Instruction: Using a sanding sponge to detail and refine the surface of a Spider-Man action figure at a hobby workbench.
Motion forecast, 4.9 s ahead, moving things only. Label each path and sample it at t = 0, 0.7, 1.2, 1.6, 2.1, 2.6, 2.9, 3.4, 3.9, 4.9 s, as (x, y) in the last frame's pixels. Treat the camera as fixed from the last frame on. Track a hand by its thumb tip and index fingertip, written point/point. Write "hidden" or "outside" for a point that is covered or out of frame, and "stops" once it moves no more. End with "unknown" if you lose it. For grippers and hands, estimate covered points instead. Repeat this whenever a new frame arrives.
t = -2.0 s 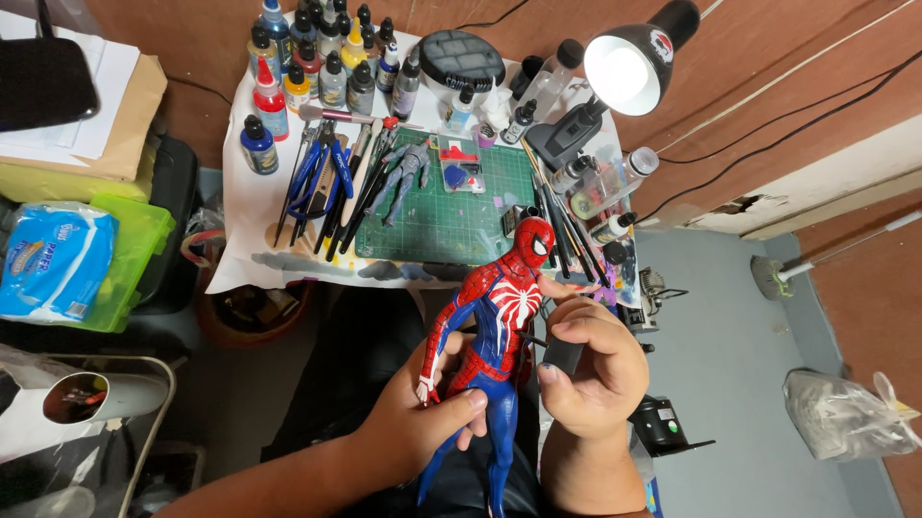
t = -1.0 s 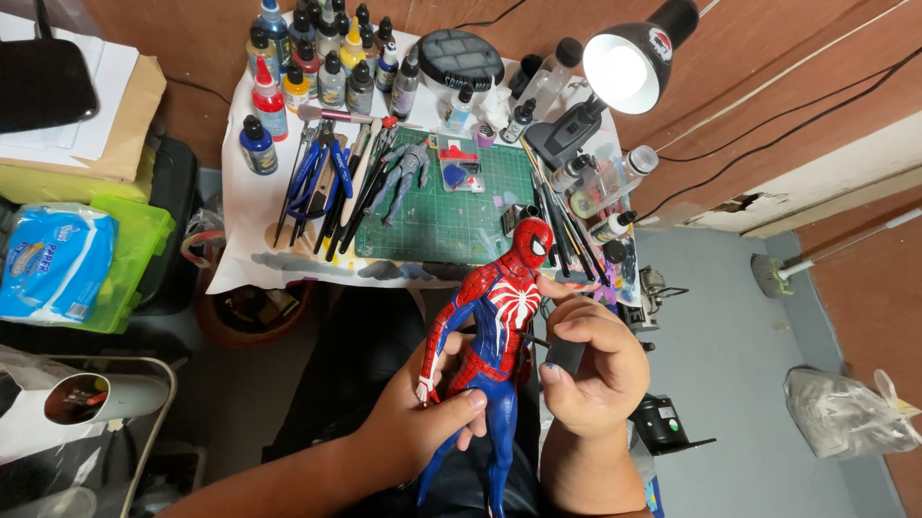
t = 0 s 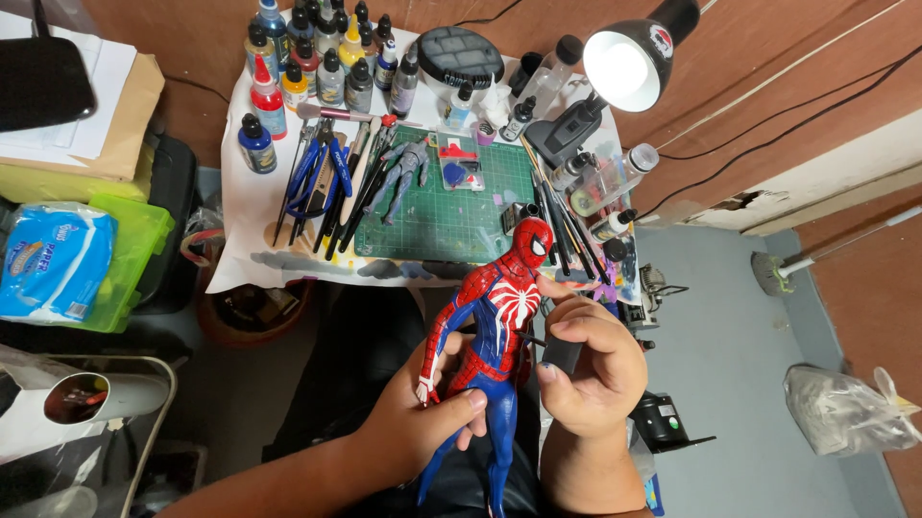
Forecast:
red and blue Spider-Man action figure: (490, 360) (493, 361) (492, 360) (495, 359) (476, 359) (478, 341) (475, 346) stops
black bottle cap with brush applicator: (560, 354) (581, 355) (577, 356) (591, 367) (579, 421) (552, 399) (532, 395) (522, 399) (518, 395) (516, 390)
left hand: (484, 397)/(483, 342) (484, 398)/(489, 347) (482, 398)/(483, 343) (483, 397)/(487, 342) (478, 391)/(478, 330) (493, 361)/(487, 311) (489, 374)/(498, 334) (486, 377)/(492, 320) stops
right hand: (545, 361)/(561, 334) (567, 363)/(579, 330) (559, 364)/(573, 335) (571, 377)/(586, 342) (554, 431)/(591, 395) (528, 402)/(568, 377) (506, 394)/(545, 371) (495, 394)/(536, 376) (493, 392)/(536, 373) (491, 387)/(529, 369)

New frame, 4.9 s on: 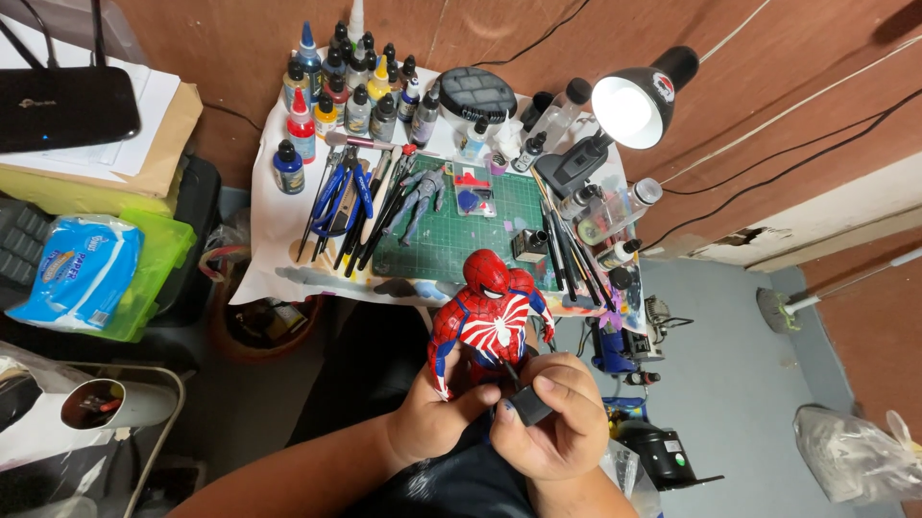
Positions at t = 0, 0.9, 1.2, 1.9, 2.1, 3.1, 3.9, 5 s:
red and blue Spider-Man action figure: (487, 364) (488, 364) (488, 365) (491, 366) (507, 314) (562, 200) (565, 203) (572, 202)
black bottle cap with brush applicator: (529, 404) (530, 404) (529, 404) (540, 410) (566, 356) (610, 226) stops
left hand: (499, 389)/(502, 336) (500, 390)/(504, 339) (501, 391)/(504, 337) (501, 389)/(505, 333) (516, 335)/(524, 308) (569, 222)/(582, 185) (574, 227)/(584, 175) (583, 228)/(598, 188)
right hand: (504, 402)/(542, 384) (506, 401)/(545, 384) (504, 400)/(545, 384) (515, 406)/(553, 389) (542, 354)/(583, 335) (584, 224)/(626, 209) stops

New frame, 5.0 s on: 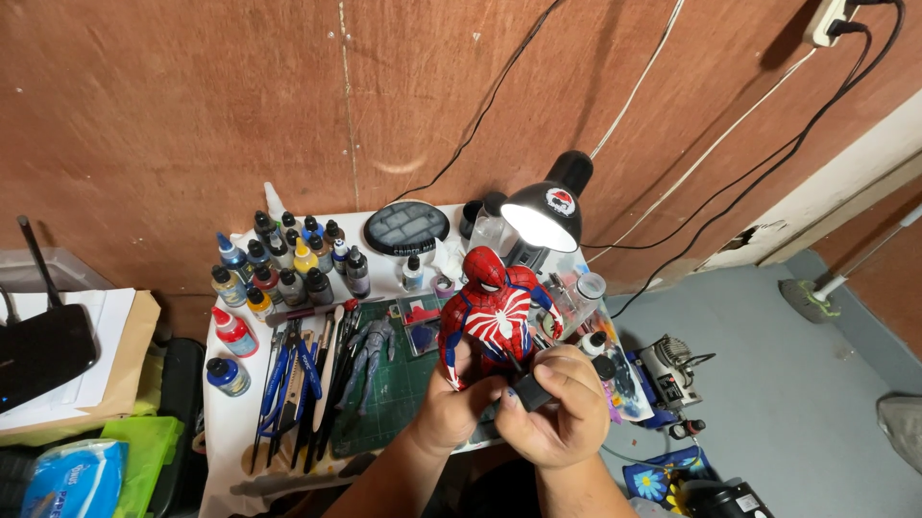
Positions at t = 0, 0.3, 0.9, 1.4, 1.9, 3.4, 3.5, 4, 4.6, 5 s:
black bottle cap with brush applicator: (532, 391) (533, 391) (534, 392) (535, 392) (534, 393) (543, 407) (539, 405) (536, 400) stops
left hand: (512, 382)/(517, 332) (508, 382)/(506, 325) (511, 381)/(512, 332) (510, 381)/(513, 339) (510, 381)/(512, 332) (506, 387)/(510, 349) (506, 387)/(504, 327) (510, 390)/(508, 325) (509, 390)/(510, 332) (509, 391)/(511, 336)
right hand: (509, 392)/(543, 371) (510, 392)/(545, 374) (511, 393)/(544, 373) (511, 395)/(544, 373) (511, 394)/(544, 374) (517, 402)/(557, 385) (516, 403)/(552, 384) (514, 398)/(548, 378) stops

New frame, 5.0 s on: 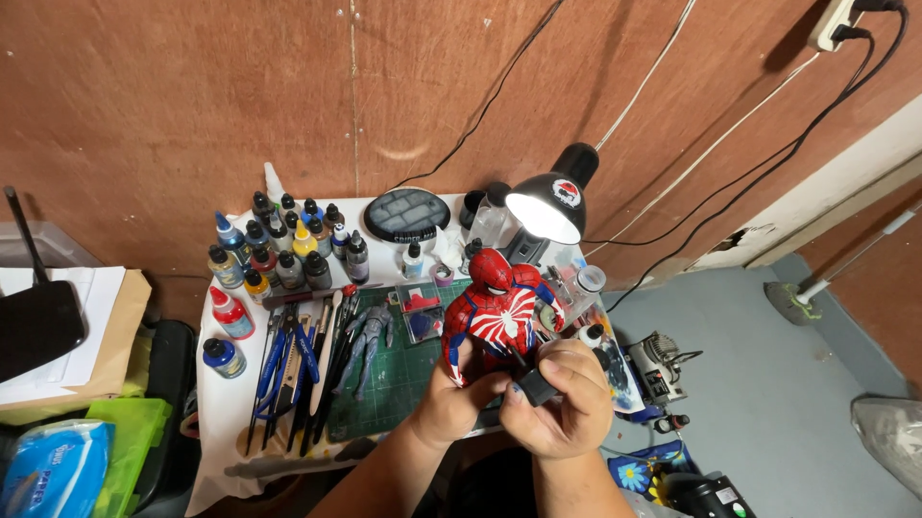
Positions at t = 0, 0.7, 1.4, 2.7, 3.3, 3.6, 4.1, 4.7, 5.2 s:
red and blue Spider-Man action figure: (498, 354) (498, 355) (498, 356) (499, 354) (481, 328) (457, 337) (425, 371) (435, 374) (461, 396)
black bottle cap with brush applicator: (536, 387) (536, 388) (540, 392) (541, 391) (625, 396) (619, 352) (507, 346) (515, 347) (566, 371)
left hand: (511, 378)/(514, 325) (512, 379)/(513, 329) (510, 379)/(517, 328) (513, 377)/(516, 326) (478, 358)/(485, 310) (456, 371)/(466, 331) (419, 407)/(433, 357) (422, 395)/(438, 350) (447, 421)/(467, 388)
right hand: (514, 387)/(548, 365) (514, 388)/(547, 366) (517, 391)/(552, 370) (517, 390)/(553, 371) (607, 399)/(633, 381) (606, 354)/(626, 342) (502, 354)/(499, 334) (512, 357)/(506, 337) (553, 380)/(562, 355)

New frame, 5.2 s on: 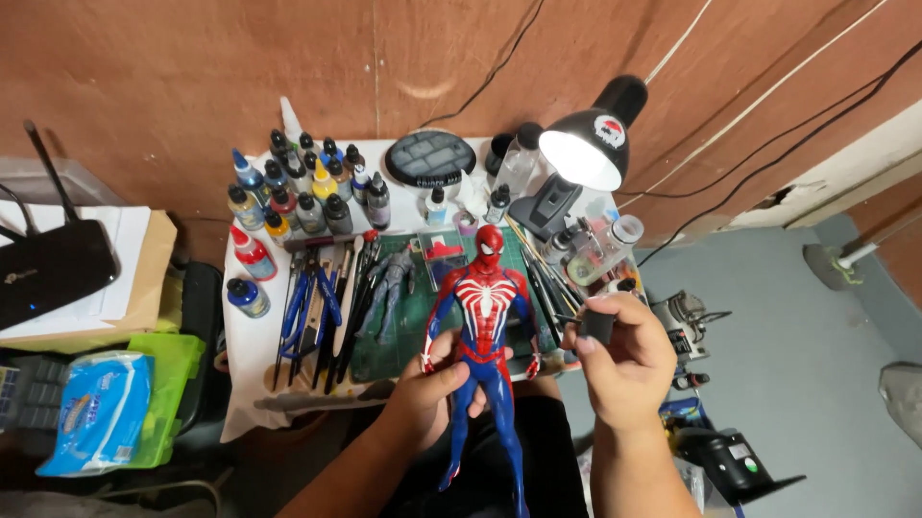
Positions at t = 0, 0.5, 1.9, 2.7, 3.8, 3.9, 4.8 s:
red and blue Spider-Man action figure: (483, 345) (496, 368) (508, 410) (506, 410) (509, 381) stops
black bottle cap with brush applicator: (596, 325) (570, 338) (569, 408) (567, 407) (560, 368) stops
left hand: (468, 370)/(489, 338) (481, 393)/(497, 363) (492, 428)/(503, 382) (492, 428)/(504, 383) (500, 408)/(504, 369) stops
right hand: (581, 334)/(592, 308) (568, 349)/(573, 324) (559, 426)/(570, 395) (560, 422)/(570, 392) (553, 384)/(559, 353) stops

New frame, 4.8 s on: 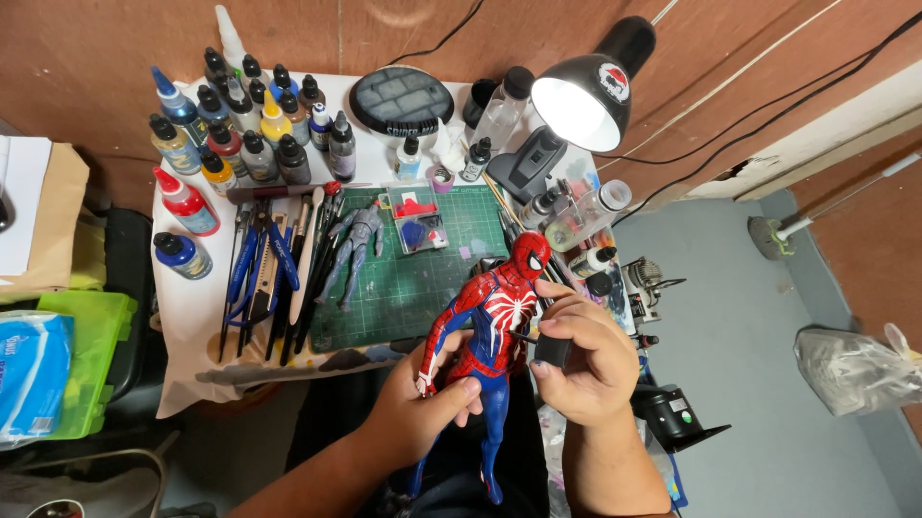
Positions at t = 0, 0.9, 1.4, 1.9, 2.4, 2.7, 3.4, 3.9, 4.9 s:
red and blue Spider-Man action figure: (486, 355) (486, 356) (454, 324) (414, 299) (412, 316) (425, 317) (408, 279) (415, 286) (434, 281)
black bottle cap with brush applicator: (552, 351) (554, 352) (625, 313) (573, 325) (516, 271) (512, 275) (509, 271) (509, 271) (502, 262)
left hand: (477, 383)/(484, 342) (476, 384)/(484, 344) (445, 347)/(456, 310) (408, 327)/(410, 285) (404, 342)/(419, 300) (415, 338)/(426, 299) (396, 302)/(402, 273) (403, 308)/(410, 281) (424, 307)/(434, 274)
right hand: (537, 363)/(543, 330) (539, 364)/(546, 331) (620, 328)/(627, 295) (557, 329)/(564, 309) (508, 275)/(506, 249) (507, 281)/(518, 241) (409, 356)/(422, 330) (393, 394)/(399, 385) (492, 275)/(499, 253)

